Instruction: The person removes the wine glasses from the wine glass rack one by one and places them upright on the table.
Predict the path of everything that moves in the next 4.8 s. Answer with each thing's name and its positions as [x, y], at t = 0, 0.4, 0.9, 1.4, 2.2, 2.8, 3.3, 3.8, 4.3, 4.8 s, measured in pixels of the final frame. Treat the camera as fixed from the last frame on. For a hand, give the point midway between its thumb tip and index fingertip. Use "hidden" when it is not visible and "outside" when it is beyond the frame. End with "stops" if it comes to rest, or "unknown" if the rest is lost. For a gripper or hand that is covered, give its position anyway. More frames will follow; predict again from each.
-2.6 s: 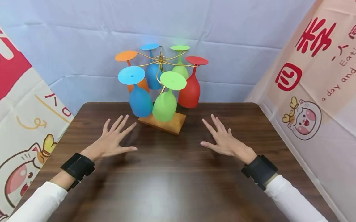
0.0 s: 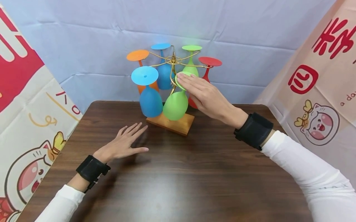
right hand: [185, 88] [187, 85] [187, 80] [182, 84] [178, 88] [176, 85] [175, 81] [174, 79] [181, 75] [190, 77]

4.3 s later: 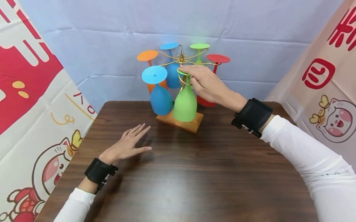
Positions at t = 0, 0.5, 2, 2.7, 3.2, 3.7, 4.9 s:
green plastic wine glass: [186, 100] [190, 102] [195, 104] [200, 110] [202, 115] [201, 120] [200, 131]
right hand: [189, 73] [198, 75] [208, 79] [212, 86] [212, 91] [209, 97] [206, 109]

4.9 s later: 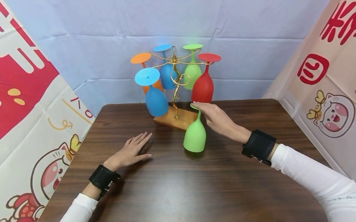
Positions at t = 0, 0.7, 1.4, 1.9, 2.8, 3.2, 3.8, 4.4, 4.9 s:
green plastic wine glass: [196, 131] [196, 137] [192, 142] [195, 145] [186, 151] [182, 153] [178, 151] [174, 150] [171, 150]
left hand: [155, 144] [156, 145] [154, 144] [157, 146] [162, 148] [164, 147] [169, 151] [173, 150] [174, 148]
right hand: [201, 109] [204, 114] [202, 116] [208, 120] [205, 132] [201, 135] [196, 139] [190, 144] [186, 147]

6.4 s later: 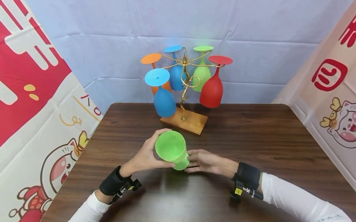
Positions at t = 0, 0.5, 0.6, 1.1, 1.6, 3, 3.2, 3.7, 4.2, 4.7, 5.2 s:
green plastic wine glass: [173, 150] [166, 147] [164, 146] [154, 142] [151, 140] [140, 131] [138, 130] [134, 127] [132, 125] [128, 121] [125, 118]
left hand: [177, 147] [170, 144] [167, 144] [156, 138] [154, 135] [143, 125] [140, 124] [136, 121] [134, 119] [131, 115] [128, 111]
right hand: [188, 156] [190, 158] [190, 158] [191, 160] [191, 161] [200, 143] [204, 141] [218, 127] [236, 119] [246, 102] [248, 87]

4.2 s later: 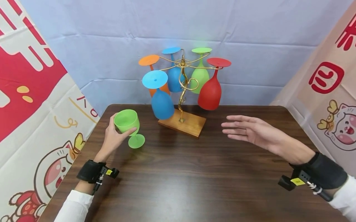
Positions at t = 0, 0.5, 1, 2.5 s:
green plastic wine glass: [129, 127] [126, 123] [122, 120] [119, 115]
left hand: [131, 121] [129, 116] [125, 113] [116, 106]
right hand: [234, 121] [245, 104] [247, 89] [217, 37]

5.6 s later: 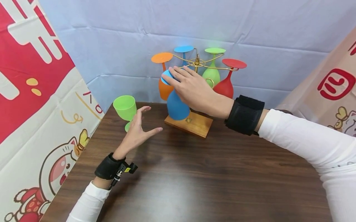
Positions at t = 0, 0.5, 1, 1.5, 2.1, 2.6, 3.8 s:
blue plastic wine glass: [176, 100] [174, 100] [171, 99] [169, 98] [171, 98] [174, 99] [186, 102]
right hand: [174, 84] [170, 82] [168, 82] [166, 78] [170, 72] [175, 72] [185, 75]

